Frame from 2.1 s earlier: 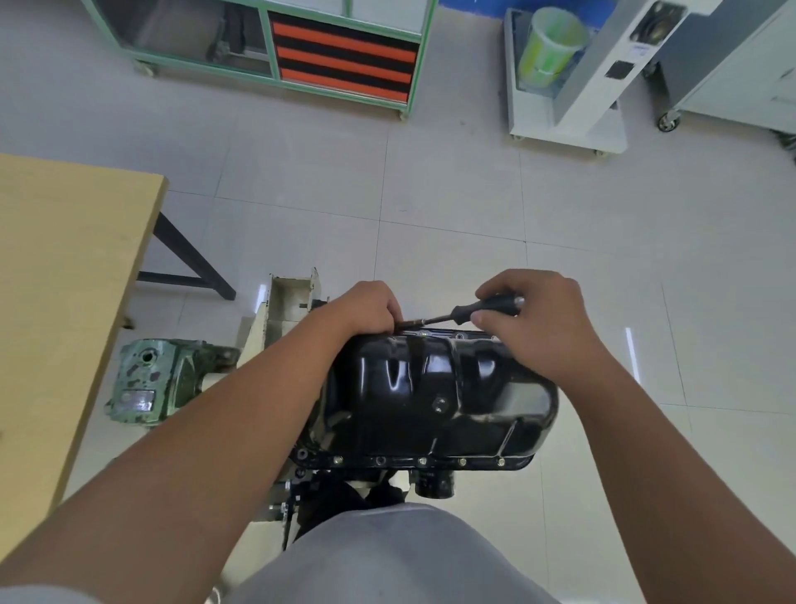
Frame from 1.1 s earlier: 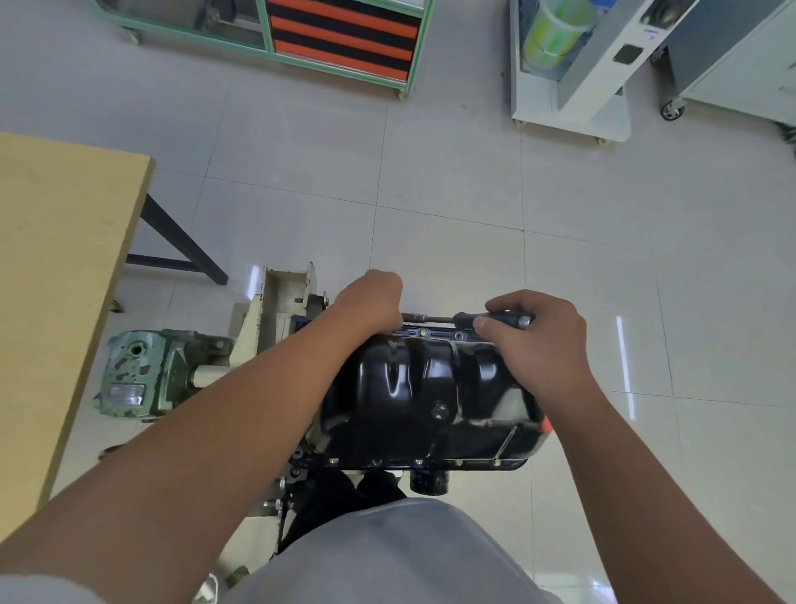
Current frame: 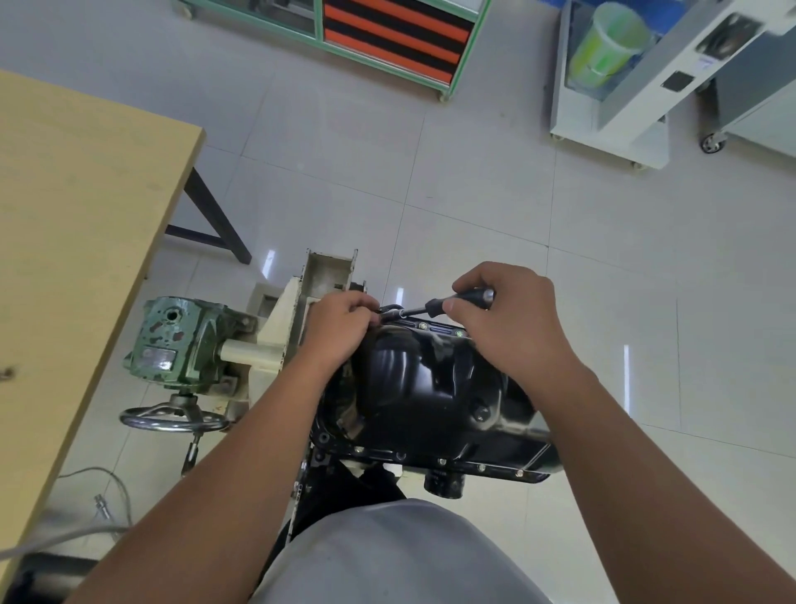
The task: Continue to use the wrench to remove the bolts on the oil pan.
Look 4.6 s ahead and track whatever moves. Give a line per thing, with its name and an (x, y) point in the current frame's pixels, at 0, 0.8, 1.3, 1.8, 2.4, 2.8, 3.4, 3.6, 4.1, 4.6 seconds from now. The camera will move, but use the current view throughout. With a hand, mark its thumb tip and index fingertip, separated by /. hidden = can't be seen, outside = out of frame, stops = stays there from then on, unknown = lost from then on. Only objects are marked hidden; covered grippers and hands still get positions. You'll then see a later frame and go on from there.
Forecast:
black-handled socket driver: (437, 306) (427, 301) (415, 306) (415, 305) (416, 307) (415, 310) (422, 309) (422, 306) (412, 300) (408, 304)
left hand: (371, 316)/(383, 307) (370, 317)/(381, 304) (368, 314)/(382, 305) (367, 316)/(382, 304) (367, 314)/(383, 304) (363, 313)/(383, 302) (365, 314)/(385, 304) (364, 313)/(384, 304) (346, 301)/(359, 295) (343, 310)/(337, 309)
right hand: (450, 298)/(453, 291) (438, 293)/(437, 287) (425, 295)/(423, 286) (427, 292)/(427, 289) (440, 285)/(441, 296) (431, 289)/(435, 296) (435, 286)/(445, 301) (440, 307)/(432, 303) (406, 293)/(410, 273) (419, 287)/(406, 280)

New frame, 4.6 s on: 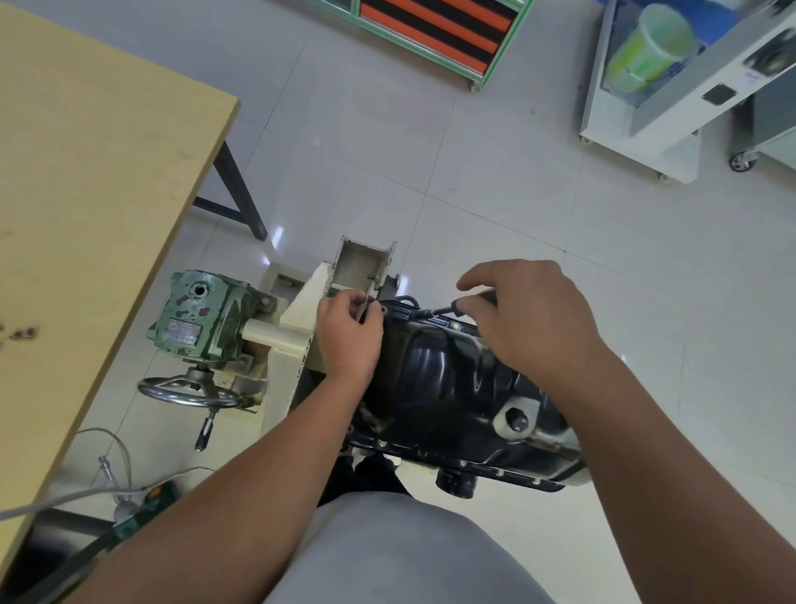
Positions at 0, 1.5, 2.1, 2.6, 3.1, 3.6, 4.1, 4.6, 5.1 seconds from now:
black-handled socket driver: (456, 306) (470, 323) (476, 322) (492, 328) (539, 328) (568, 341) (546, 344) (523, 337) (496, 314)
red-handled ratchet wrench: hidden hidden hidden hidden (607, 428) (637, 458) (620, 457) (630, 403) (641, 347)
left hand: (376, 303)/(371, 301) (410, 304)/(425, 312) (410, 306)/(421, 317) (409, 308)/(429, 321) (417, 314)/(446, 312) (447, 325)/(460, 329) (440, 317)/(458, 324) (437, 311)/(457, 324) (433, 306)/(456, 322)
right hand: (470, 291)/(456, 282) (488, 300)/(484, 303) (479, 296)/(489, 301) (502, 315)/(506, 315) (560, 318)/(563, 323) (590, 336)/(594, 343) (565, 339)/(569, 346) (546, 327)/(544, 333) (507, 311)/(497, 295)

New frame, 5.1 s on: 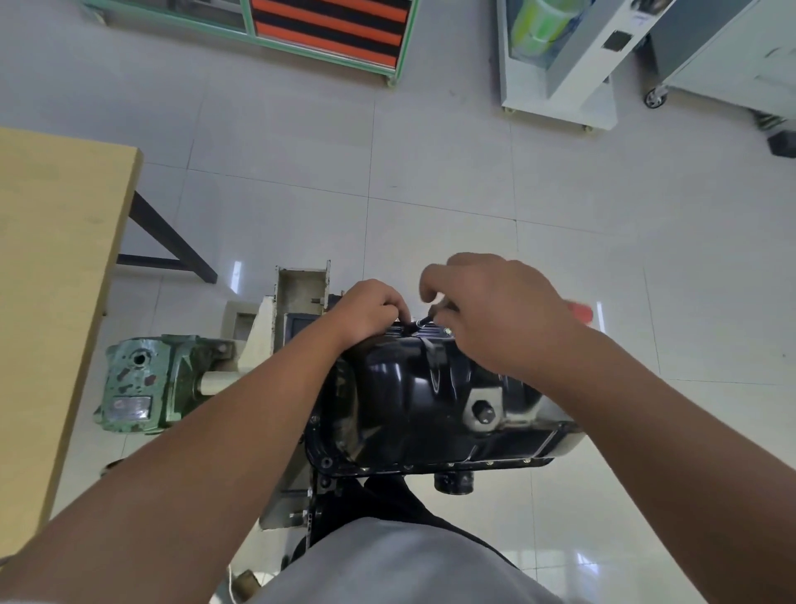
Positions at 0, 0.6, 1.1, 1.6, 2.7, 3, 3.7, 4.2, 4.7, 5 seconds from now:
black-handled socket driver: (435, 313) (445, 315) (451, 309) (455, 314) (453, 315) (458, 318) (469, 316) (465, 323) (485, 327) (521, 321)
red-handled ratchet wrench: (577, 313) hidden hidden hidden hidden hidden hidden hidden hidden (593, 425)
left hand: (383, 314)/(409, 325) (376, 309)/(404, 315) (379, 312)/(407, 318) (390, 314)/(419, 321) (392, 319)/(423, 323) (385, 317)/(417, 326) (384, 316)/(413, 326) (392, 319)/(419, 328) (409, 330)/(424, 334) (401, 328)/(410, 334)
right hand: (445, 307)/(432, 293) (445, 288)/(449, 275) (468, 320)/(442, 277) (452, 285)/(464, 291) (459, 290)/(462, 292) (458, 289)/(468, 302) (459, 304)/(458, 294) (467, 302)/(471, 308) (505, 340)/(500, 326) (542, 335)/(546, 324)

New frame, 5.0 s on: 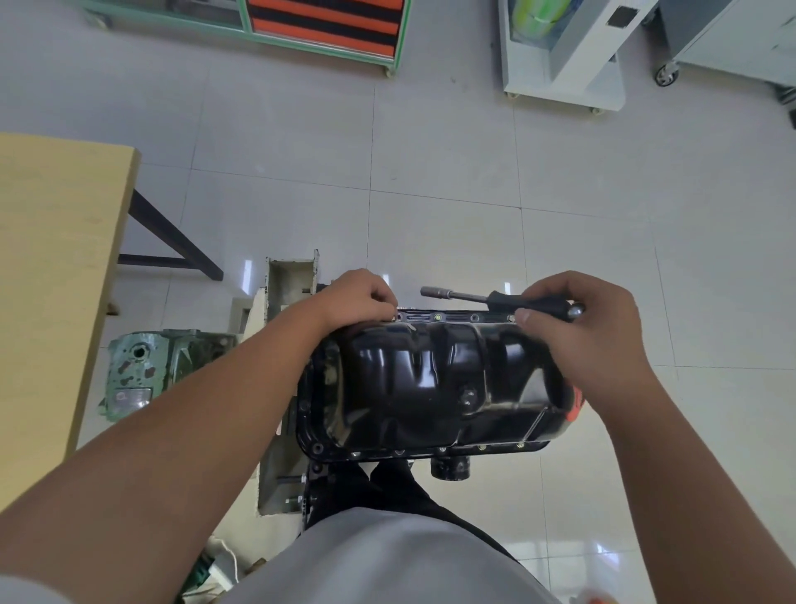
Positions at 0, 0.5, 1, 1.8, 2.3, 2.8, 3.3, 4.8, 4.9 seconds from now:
black-handled socket driver: (501, 301) (507, 315) (479, 310) (479, 300) (461, 306) (477, 291) (472, 293) (464, 289) (471, 301)
red-handled ratchet wrench: (573, 403) (593, 407) (578, 409) (595, 398) (609, 323) (572, 325) (535, 327) (535, 290) (522, 277)
left hand: (389, 314)/(399, 320) (374, 295)/(403, 305) (378, 293)/(404, 303) (378, 293)/(396, 298) (381, 293)/(399, 300) (494, 326)/(508, 284) (496, 304)/(512, 296) (478, 290)/(477, 310) (477, 308)/(461, 323)
right hand: (523, 315)/(526, 304) (519, 308)/(521, 292) (494, 294)/(508, 303) (485, 279)/(525, 293) (461, 294)/(493, 301) (483, 273)/(485, 269) (568, 325)/(553, 347) (563, 262)/(562, 296) (544, 233)/(563, 274)

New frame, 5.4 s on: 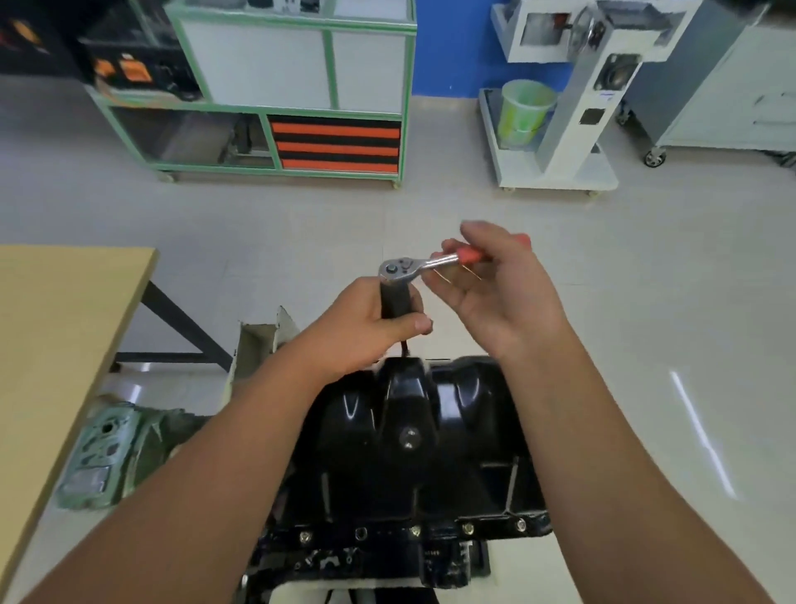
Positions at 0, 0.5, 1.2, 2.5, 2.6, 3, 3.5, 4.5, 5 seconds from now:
black-handled socket driver: (398, 306) (420, 324) (409, 321) (405, 299) (403, 299) (407, 306) (407, 304) (407, 304) (398, 302)
red-handled ratchet wrench: (456, 257) (502, 351) (494, 257) (455, 266) (453, 268) (458, 282) (461, 282) stops
left hand: (428, 324)/(421, 321) (438, 343)/(450, 318) (444, 348)/(412, 314) (434, 305)/(407, 283) (434, 302)/(406, 281) (421, 317)/(423, 293) (417, 320)/(418, 293) (429, 318)/(421, 293) (426, 316)/(413, 296)
right hand: (456, 226)/(464, 235) (419, 289)/(426, 305) (434, 184)/(453, 195) (400, 264)/(411, 255) (395, 276)/(406, 261) (400, 283)/(397, 271) (404, 271)/(405, 262) (407, 280)/(407, 263) (408, 275)/(416, 262)

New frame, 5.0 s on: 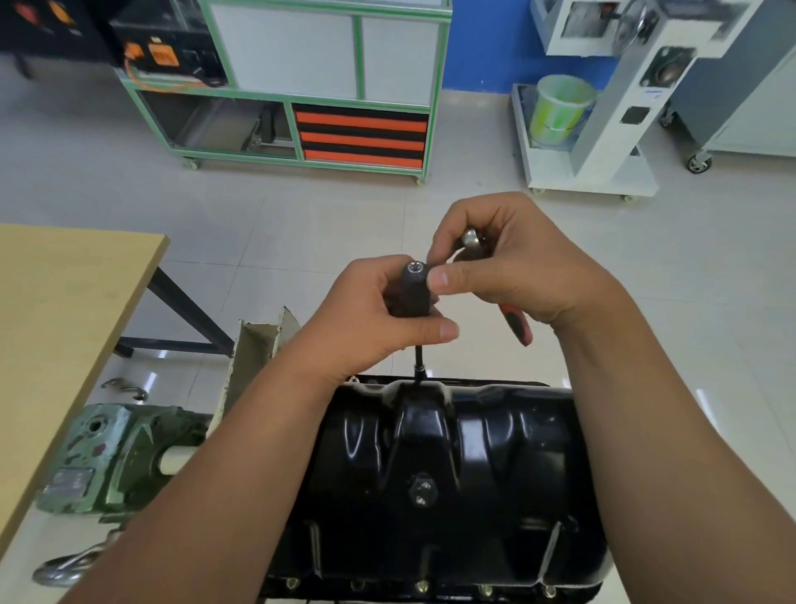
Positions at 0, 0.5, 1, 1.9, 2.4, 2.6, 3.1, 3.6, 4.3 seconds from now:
black-handled socket driver: (417, 314) (428, 312) (429, 319) (433, 315) (435, 307) (433, 309) (428, 316) (441, 321) (447, 321)
red-handled ratchet wrench: (501, 291) (500, 296) (496, 297) (501, 307) (494, 297) (492, 294) (492, 324) (479, 346) (472, 325)
left hand: (450, 333)/(435, 307) (449, 329)/(446, 302) (459, 342)/(451, 310) (443, 340)/(447, 302) (435, 324)/(435, 302) (432, 333)/(442, 311) (446, 341)/(450, 334) (447, 364)/(465, 362) (420, 369)/(415, 377)
right hand: (431, 282)/(442, 267) (427, 285)/(426, 265) (426, 296)/(426, 272) (425, 303)/(421, 276) (427, 277)/(430, 251) (437, 278)/(433, 250) (413, 284)/(430, 267) (420, 315)/(430, 280) (421, 299)/(450, 251)

